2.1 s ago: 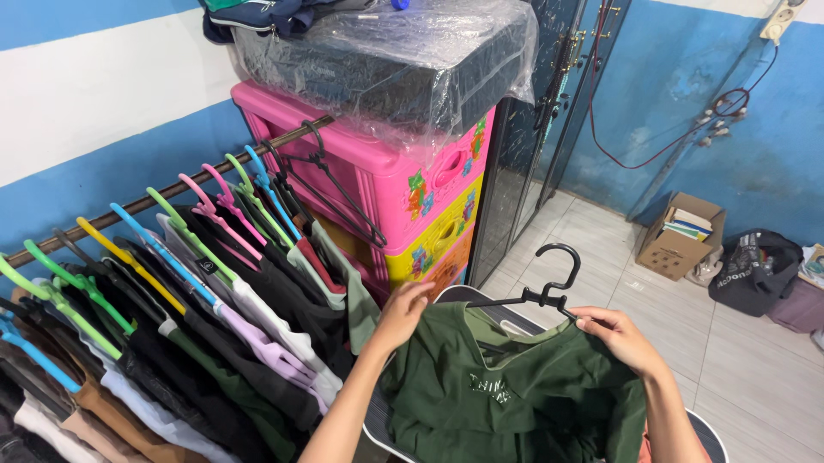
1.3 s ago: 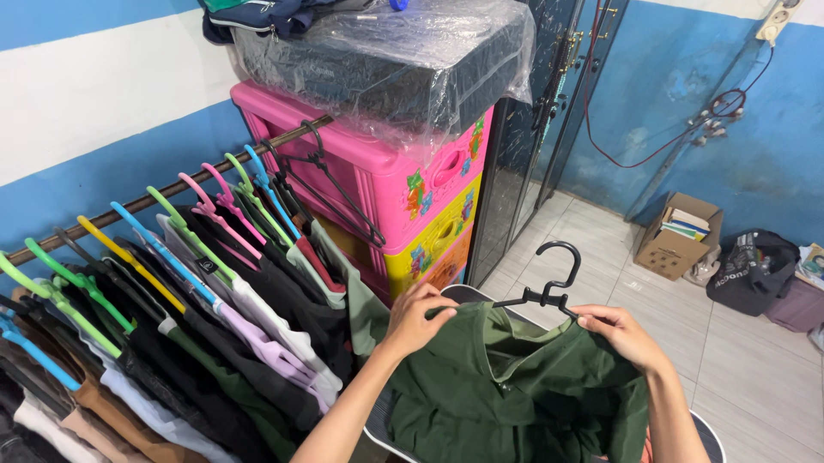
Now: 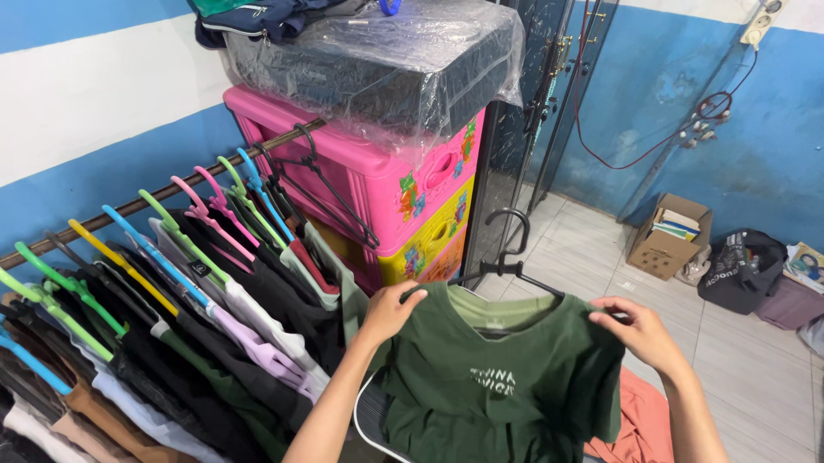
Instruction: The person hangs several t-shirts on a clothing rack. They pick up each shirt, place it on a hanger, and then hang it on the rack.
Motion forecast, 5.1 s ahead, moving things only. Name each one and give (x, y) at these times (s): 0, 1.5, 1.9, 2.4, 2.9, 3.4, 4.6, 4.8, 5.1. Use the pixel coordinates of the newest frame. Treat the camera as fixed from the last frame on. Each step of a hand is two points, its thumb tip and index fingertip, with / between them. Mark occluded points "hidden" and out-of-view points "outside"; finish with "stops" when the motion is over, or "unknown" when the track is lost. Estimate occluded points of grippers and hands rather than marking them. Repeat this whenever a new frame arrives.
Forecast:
dark green printed t-shirt: (496, 383) (517, 359) (499, 349) (380, 405) outside outside outside outside outside
black plastic hanger: (502, 269) (568, 224) (557, 197) (406, 212) (253, 295) (212, 303) (269, 263) (276, 275) (291, 261)
left hand: (425, 294)/(419, 288) (451, 339)/(446, 331) (414, 350)/(412, 339) (284, 449)/(288, 431) outside outside outside outside outside
right hand: (601, 315)/(597, 310) (629, 288)/(626, 278) (612, 262)/(607, 252) (480, 274)/(473, 262) (359, 332)/(352, 316) (329, 314)/(320, 299) (371, 284)/(365, 269) (376, 287)/(370, 273) (379, 292)/(370, 279)

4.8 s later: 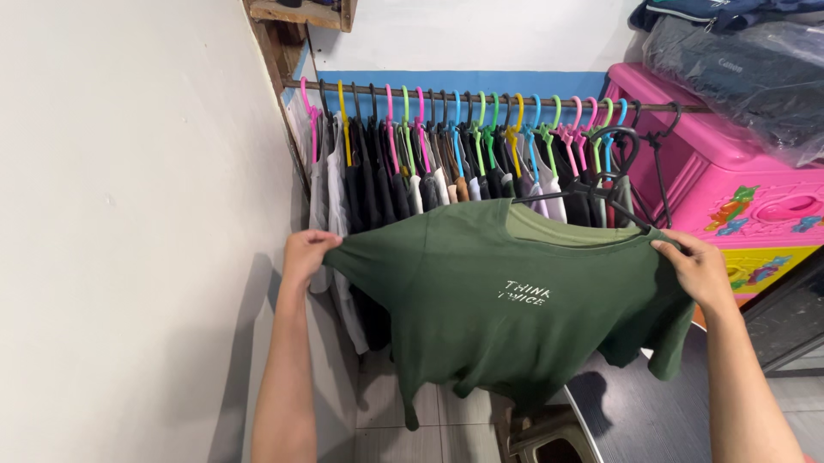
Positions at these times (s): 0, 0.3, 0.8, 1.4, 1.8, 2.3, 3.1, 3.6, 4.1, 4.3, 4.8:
dark green printed t-shirt: (509, 301) (507, 297) (520, 315) (508, 321) (498, 315) (493, 314) (460, 300) (459, 314) (462, 288) (465, 283) (463, 303)
black plastic hanger: (590, 190) (610, 186) (556, 202) (534, 212) (525, 207) (510, 207) (460, 184) (452, 188) (478, 155) (460, 149) (467, 167)
left hand: (337, 242)/(336, 238) (317, 227)/(314, 220) (444, 218)/(442, 206) (458, 225)/(453, 233) (467, 218)/(468, 215) (469, 222)/(473, 213) (422, 195)/(424, 184) (415, 202)/(417, 192) (431, 173)/(435, 160) (420, 170)/(423, 158) (428, 182)/(430, 172)
right hand: (660, 245)/(660, 233) (661, 248)/(658, 237) (625, 249)/(623, 237) (606, 252)/(605, 239) (596, 249)/(593, 237) (601, 237)/(598, 230) (623, 295)/(615, 287) (621, 281)/(630, 280) (527, 335)/(530, 336) (545, 336)/(543, 336) (569, 353)/(567, 352)

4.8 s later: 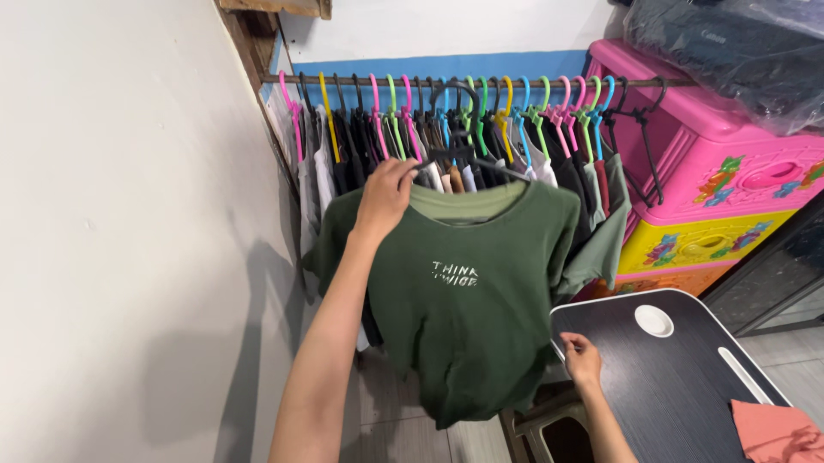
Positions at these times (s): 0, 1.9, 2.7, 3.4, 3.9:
dark green printed t-shirt: (457, 291) hidden (624, 234) (629, 224) (622, 231)
black plastic hanger: (452, 154) hidden (670, 120) (628, 124) (621, 122)
left hand: (413, 172)/(415, 162) (588, 222)/(609, 206) (574, 227)/(596, 211) (571, 222)/(593, 198) (539, 195)/(545, 166)

